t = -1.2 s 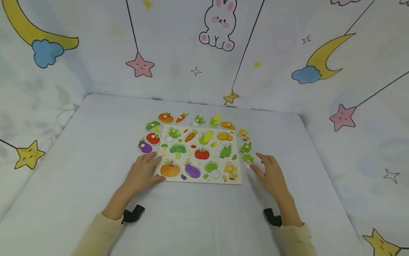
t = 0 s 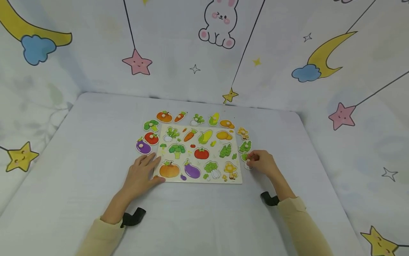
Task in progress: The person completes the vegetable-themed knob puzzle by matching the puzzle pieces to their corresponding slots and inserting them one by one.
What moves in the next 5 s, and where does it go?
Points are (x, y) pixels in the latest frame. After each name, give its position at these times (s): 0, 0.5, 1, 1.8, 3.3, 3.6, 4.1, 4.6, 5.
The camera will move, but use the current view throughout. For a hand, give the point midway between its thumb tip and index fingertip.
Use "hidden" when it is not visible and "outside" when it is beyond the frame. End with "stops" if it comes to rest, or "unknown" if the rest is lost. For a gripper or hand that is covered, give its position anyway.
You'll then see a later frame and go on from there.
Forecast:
green and white cabbage puzzle piece: (246, 160) (228, 162) (211, 169) stops
green pea pod puzzle piece: (245, 146) (245, 146) (245, 146) (245, 146) (244, 147) (236, 148) (225, 151) stops
right hand: (250, 162) (231, 164) (213, 173) (221, 160) (247, 146) (239, 147) (227, 152) (226, 152) (244, 132)

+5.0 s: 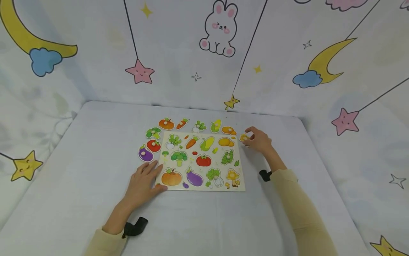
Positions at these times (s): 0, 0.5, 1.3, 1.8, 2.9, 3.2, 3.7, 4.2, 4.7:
yellow mushroom puzzle piece: (245, 139) (244, 139) (242, 148) (233, 174) (233, 178) stops
orange-brown potato puzzle piece: (229, 131) (229, 131) (229, 131) (229, 131) (229, 131) (229, 131) (228, 131) (228, 132) (225, 142)
right hand: (246, 138) (246, 140) (243, 149) (236, 175) (235, 139) (232, 130) (230, 130) (231, 132) (228, 141)

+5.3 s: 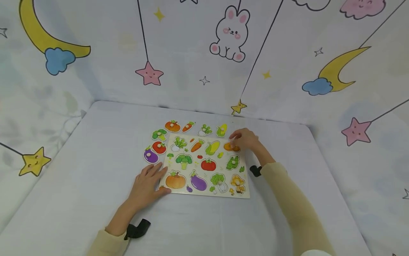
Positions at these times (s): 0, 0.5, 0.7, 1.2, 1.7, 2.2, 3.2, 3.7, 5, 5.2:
yellow corn puzzle piece: (222, 130) (222, 130) (221, 131) (221, 131) (212, 147) (211, 149) (214, 147) stops
white radish puzzle piece: (205, 130) (205, 130) (205, 130) (205, 130) (205, 130) (205, 130) (205, 130) (203, 131) (179, 145) (178, 146)
right hand: (231, 140) (224, 129) (224, 131) (224, 131) (216, 146) (214, 149) (207, 129) (205, 131) (181, 144) (179, 146)

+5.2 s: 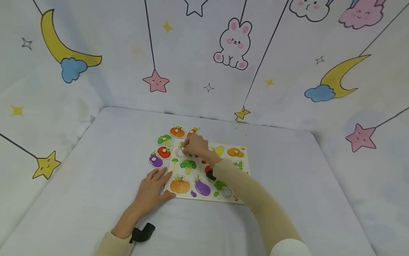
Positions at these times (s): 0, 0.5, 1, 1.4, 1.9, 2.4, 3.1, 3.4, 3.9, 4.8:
purple eggplant puzzle piece: (156, 160) (156, 160) (156, 160) (156, 160) (156, 160) (156, 160) (158, 160) (157, 160) (192, 181) (205, 187)
right hand: (184, 150) (182, 150) (214, 152) (244, 173) (250, 183) stops

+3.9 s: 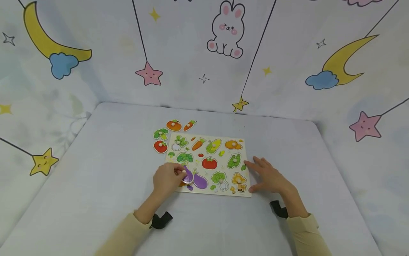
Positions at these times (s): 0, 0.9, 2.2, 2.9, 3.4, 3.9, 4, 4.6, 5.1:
purple eggplant puzzle piece: (187, 176) (200, 182) stops
red tomato puzzle piece: (160, 146) (160, 146) (161, 147) (171, 149) (206, 159) (211, 164) stops
left hand: (185, 173) (199, 181) (162, 146) (171, 147) (205, 157) (210, 163) (210, 163) (190, 142) (161, 133)

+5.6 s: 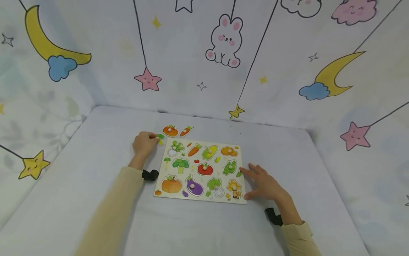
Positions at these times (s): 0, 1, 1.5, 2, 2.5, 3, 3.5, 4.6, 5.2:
green broccoli puzzle piece: (158, 139) (179, 159) (183, 165) stops
orange pumpkin puzzle piece: (170, 131) (170, 131) (170, 131) (170, 131) (170, 131) (170, 131) (172, 132) (170, 183) (173, 185)
left hand: (157, 138) (179, 159) (184, 165) (183, 165) (182, 160) (170, 126) (170, 130) (169, 182) (173, 188)

